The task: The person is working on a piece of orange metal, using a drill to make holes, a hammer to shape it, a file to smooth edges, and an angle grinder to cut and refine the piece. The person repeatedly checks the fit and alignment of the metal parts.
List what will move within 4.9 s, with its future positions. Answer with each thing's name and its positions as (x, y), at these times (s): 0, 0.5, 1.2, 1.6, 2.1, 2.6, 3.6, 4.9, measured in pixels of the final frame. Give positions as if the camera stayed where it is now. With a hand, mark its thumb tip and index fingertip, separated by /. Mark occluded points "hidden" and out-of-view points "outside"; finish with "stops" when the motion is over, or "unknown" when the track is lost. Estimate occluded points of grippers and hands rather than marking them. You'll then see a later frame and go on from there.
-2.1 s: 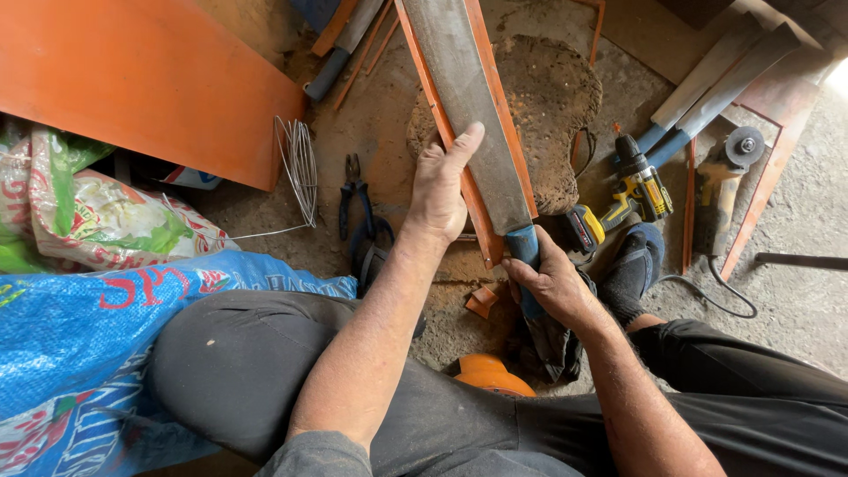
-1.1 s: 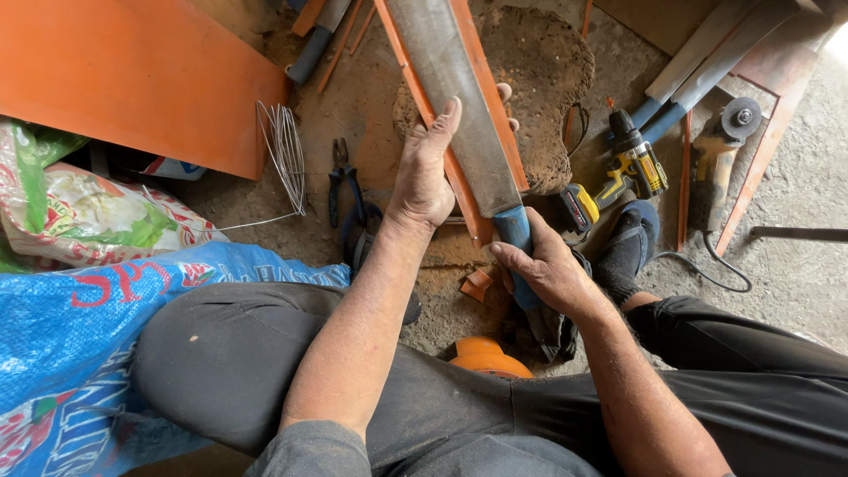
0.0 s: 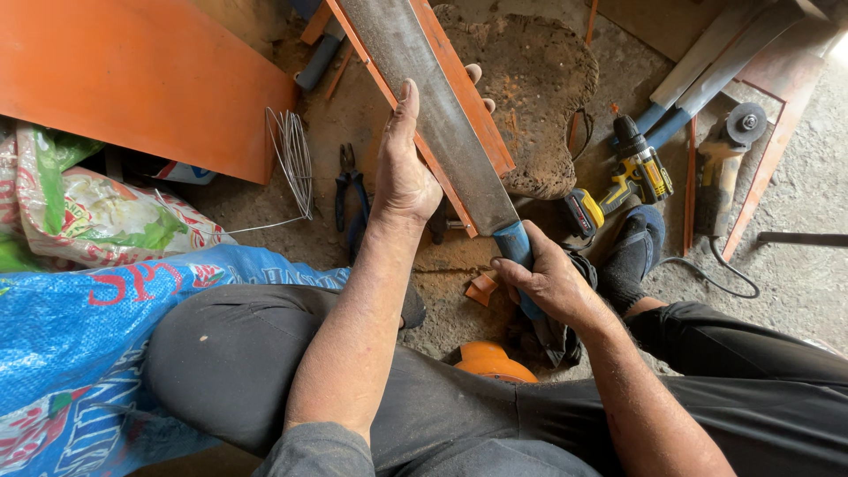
machete with blue handle: (450, 135) (451, 135) (437, 143) (457, 177) (472, 192) (479, 201) (460, 169) (474, 141)
long orange sheath panel: (427, 86) (429, 85) (396, 65) (284, 37) (236, 48) (210, 53) (343, 46) (444, 108)
left hand: (406, 85)/(448, 60) (406, 86)/(447, 58) (341, 70)/(400, 25) (209, 77)/outside (143, 94)/outside (116, 98)/outside (292, 92)/(360, 11) (470, 130)/(492, 110)
right hand: (493, 266)/(496, 245) (493, 264)/(496, 245) (499, 270)/(502, 254) (518, 277)/(517, 253) (546, 278)/(539, 255) (555, 281)/(544, 253) (529, 268)/(533, 243) (513, 265)/(517, 232)

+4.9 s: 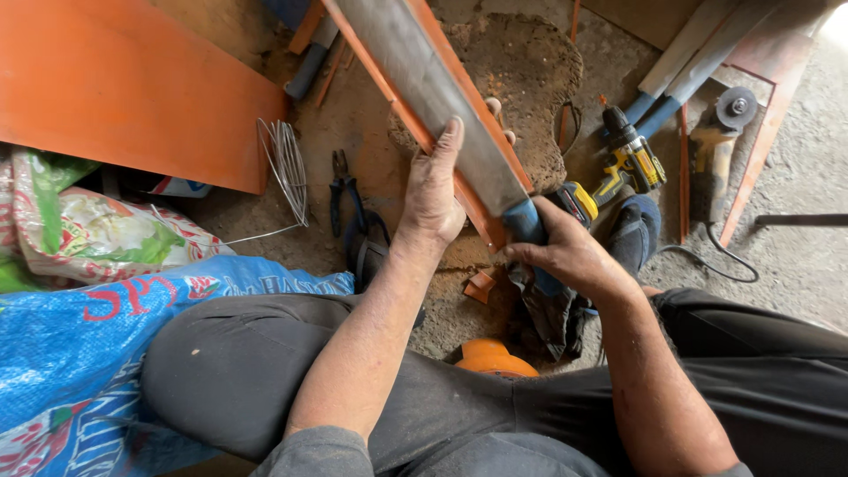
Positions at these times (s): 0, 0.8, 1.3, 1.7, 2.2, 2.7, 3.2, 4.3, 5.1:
machete with blue handle: (461, 133) (450, 114) (465, 145) (469, 154) (468, 151) (467, 144) (474, 140) (474, 133) (478, 127)
long orange sheath panel: (427, 99) (415, 82) (442, 115) (449, 130) (447, 124) (448, 120) (455, 113) (451, 107) (455, 101)
left hand: (453, 120)/(476, 98) (448, 120)/(462, 110) (455, 138)/(454, 131) (457, 150)/(455, 147) (462, 158)/(446, 192) (464, 161)/(451, 189) (460, 159)/(436, 155) (471, 171)/(455, 131) (427, 51)/(380, 35)
right hand: (509, 254)/(510, 221) (501, 228)/(500, 209) (490, 220)/(501, 211) (489, 221)/(499, 218) (489, 220)/(502, 217) (489, 217)/(499, 216) (499, 208)/(502, 208) (533, 193)/(536, 199) (511, 206)/(517, 206)

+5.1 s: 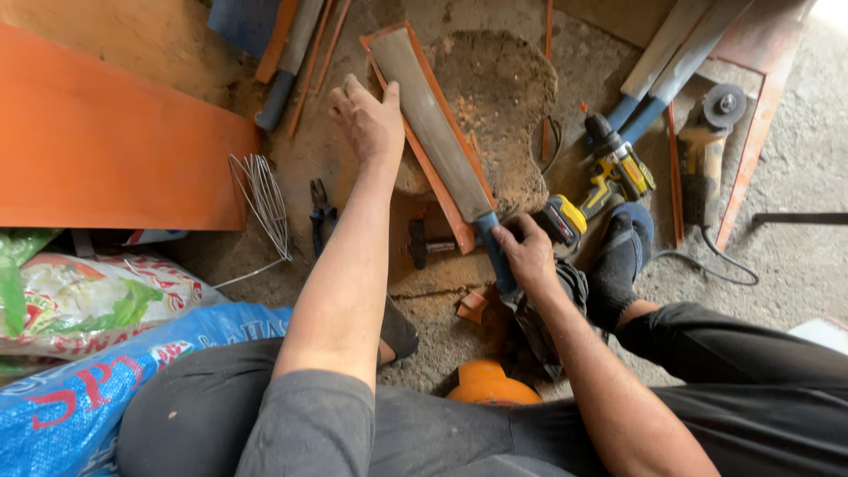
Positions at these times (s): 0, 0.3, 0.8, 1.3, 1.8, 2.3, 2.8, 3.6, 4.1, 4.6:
machete with blue handle: (450, 156) (452, 164) (455, 172) (500, 154) (581, 68) (575, 64) stops
long orange sheath panel: (428, 130) (440, 134) (444, 138) (451, 133) (432, 127) (427, 119) (431, 124) (438, 123) (446, 141) (444, 211)
thin L-shaped orange strip: (549, 37) (549, 37) (549, 37) (549, 37) (549, 37) (549, 37) (549, 37) (606, 22) (530, 116) (538, 136)
left hand: (394, 85)/(346, 74) (423, 78)/(383, 61) (434, 83)/(410, 64) (428, 62)/(417, 61) (464, 107)/(414, 64) (459, 104)/(414, 59) (463, 110)/(414, 64) (470, 103)/(418, 52) (469, 76)/(426, 24) (447, 126)/(441, 89)
right hand: (494, 230)/(501, 228) (471, 241)/(473, 242) (457, 255)/(458, 249) (486, 255)/(494, 248) (568, 149)/(576, 143) (564, 136)/(580, 135) (555, 102)/(556, 93) (583, 81)/(594, 79) (517, 212)/(515, 191) (511, 231)/(508, 219)

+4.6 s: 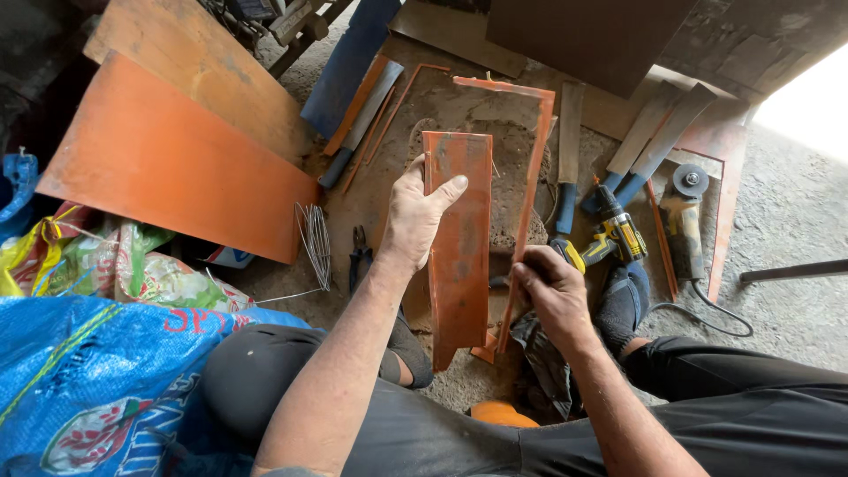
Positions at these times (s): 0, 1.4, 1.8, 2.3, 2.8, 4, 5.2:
thin L-shaped orange strip: (530, 192) (493, 228) (506, 216) (493, 229) (495, 225) (503, 232) (503, 197)
left hand: (462, 180)/(459, 157) (451, 187)/(453, 178) (450, 187)/(454, 175) (459, 187)/(463, 179) (454, 188)/(458, 182) (447, 188)/(450, 171) (440, 199)/(437, 189)
right hand: (515, 270)/(513, 261) (508, 289)/(506, 286) (513, 286)/(510, 282) (505, 286)/(503, 286) (505, 289)/(506, 288) (499, 292)/(494, 281) (559, 199)/(567, 196)

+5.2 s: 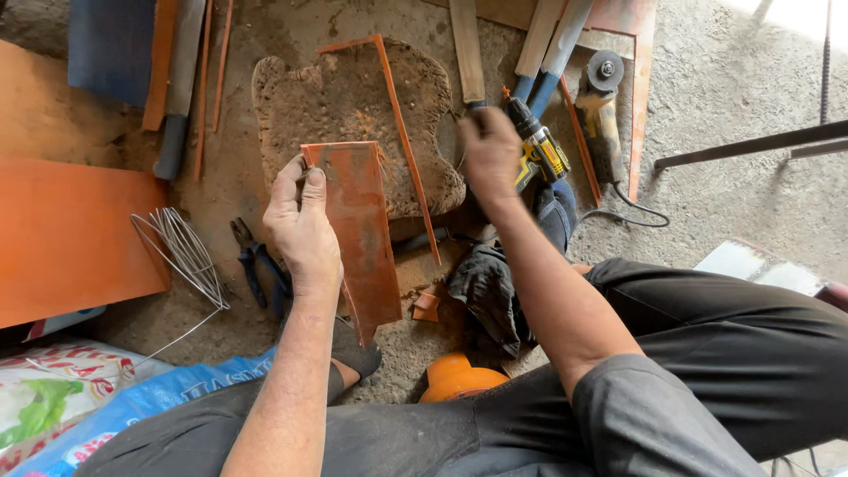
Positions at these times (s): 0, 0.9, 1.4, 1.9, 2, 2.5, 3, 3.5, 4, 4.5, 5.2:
long orange sheath panel: (358, 232) (360, 226) (354, 224) (324, 226) (316, 233) (301, 279) (300, 293) (304, 304) (301, 312) (288, 309) (285, 308)
yellow and black cordless drill: (534, 152) (527, 109) (512, 86) (504, 93) stops
corded angle grinder: (600, 119) (600, 119) (600, 119) (617, 123) (610, 113) (579, 121) (441, 216) (431, 235) (406, 251) stops
left hand: (317, 170)/(310, 154) (330, 171)/(324, 157) (332, 169)/(325, 154) (355, 170)/(351, 149) (356, 172)/(352, 151) (375, 199)/(371, 186) (358, 209)/(360, 210) (363, 216)/(357, 217) (361, 219)/(350, 229) (336, 224)/(342, 226) (334, 221)/(341, 221)
right hand: (465, 123)/(473, 116) (519, 140)/(536, 133) (531, 111)/(546, 102) (597, 141)/(605, 134) (597, 130)/(604, 121) (573, 137)/(581, 96) (482, 190)/(460, 178) (469, 195)/(441, 209) (429, 214)/(422, 232) (425, 220)/(425, 236) (418, 223)/(422, 237)

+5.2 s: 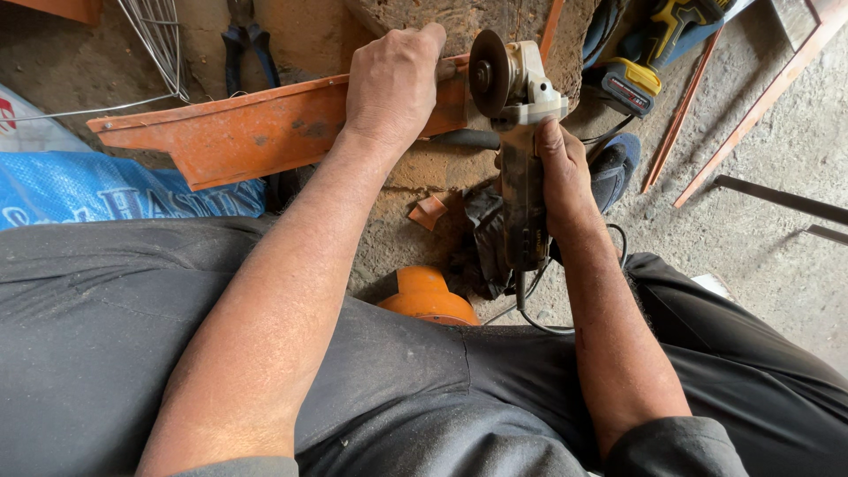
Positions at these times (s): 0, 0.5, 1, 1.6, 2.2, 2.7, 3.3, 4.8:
long orange sheath panel: (294, 123) (295, 122) (296, 123) (294, 123) (297, 121) (337, 127) (379, 118) (314, 110)
corded angle grinder: (523, 148) (522, 147) (524, 147) (522, 146) (523, 143) (618, 119) (686, 121) (554, 125)
left hand: (419, 47)/(427, 53) (421, 43)/(430, 49) (424, 44)/(431, 49) (424, 42)/(430, 48) (426, 48)/(434, 45) (461, 50)/(442, 54) (483, 42)/(479, 26) (446, 37)/(437, 32)
right hand: (553, 121)/(511, 135) (553, 120)/(513, 132) (553, 119)/(513, 133) (551, 117)/(514, 133) (553, 113)/(514, 129) (664, 105)/(614, 88) (747, 121)/(659, 93) (613, 110)/(547, 110)

